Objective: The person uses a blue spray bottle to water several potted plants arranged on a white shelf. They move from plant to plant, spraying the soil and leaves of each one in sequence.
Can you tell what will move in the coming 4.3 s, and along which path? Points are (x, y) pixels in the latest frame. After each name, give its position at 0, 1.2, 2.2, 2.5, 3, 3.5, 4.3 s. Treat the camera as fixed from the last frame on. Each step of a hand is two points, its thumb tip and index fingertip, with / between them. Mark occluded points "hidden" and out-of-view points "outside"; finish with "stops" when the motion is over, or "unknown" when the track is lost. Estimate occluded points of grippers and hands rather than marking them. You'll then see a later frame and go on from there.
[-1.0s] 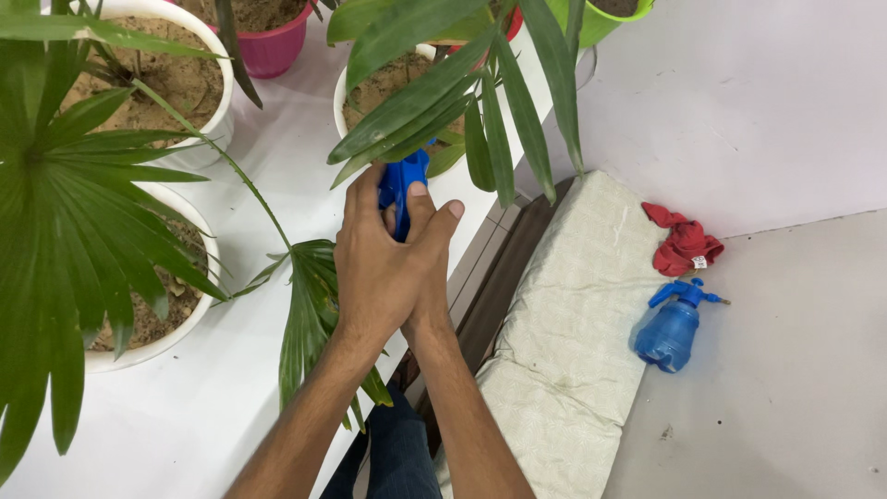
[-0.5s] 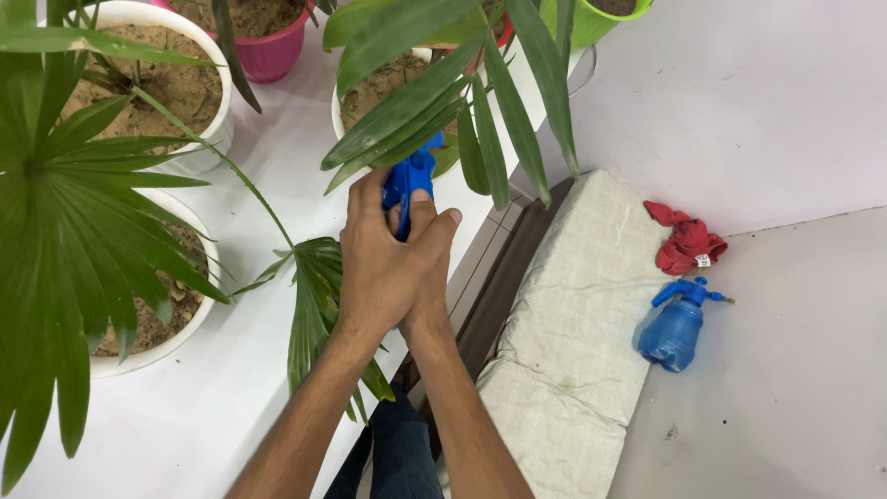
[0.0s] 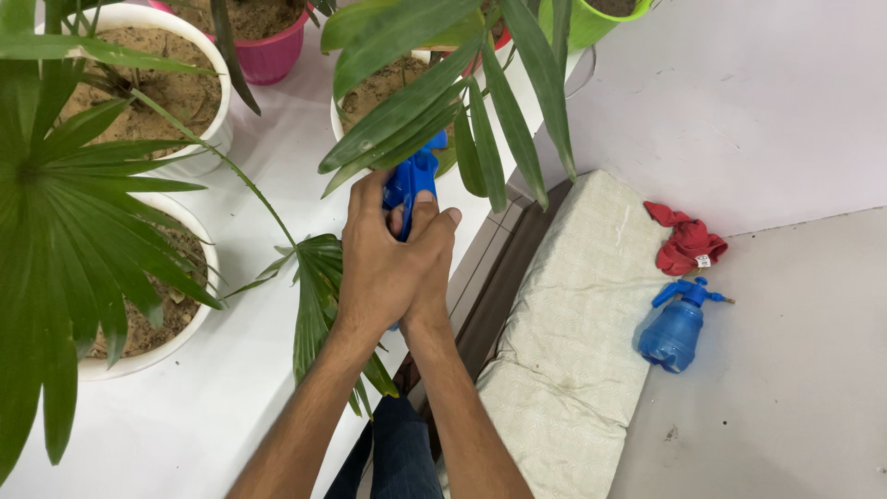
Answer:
blue spray bottle: (409, 198) (402, 194) (453, 208) (511, 145) (510, 79) (511, 70) (519, 71)
left hand: (453, 216)/(398, 167) (443, 205)/(393, 158) (518, 214)/(465, 160) (580, 146)/(521, 115) (576, 75)/(497, 42) (566, 71)/(506, 28) (560, 69)/(503, 28)
right hand: (422, 195)/(397, 226) (414, 201)/(394, 228) (454, 224)/(456, 196) (521, 176)/(481, 167) (510, 91)/(519, 78) (499, 89)/(511, 81) (516, 65)/(505, 83)

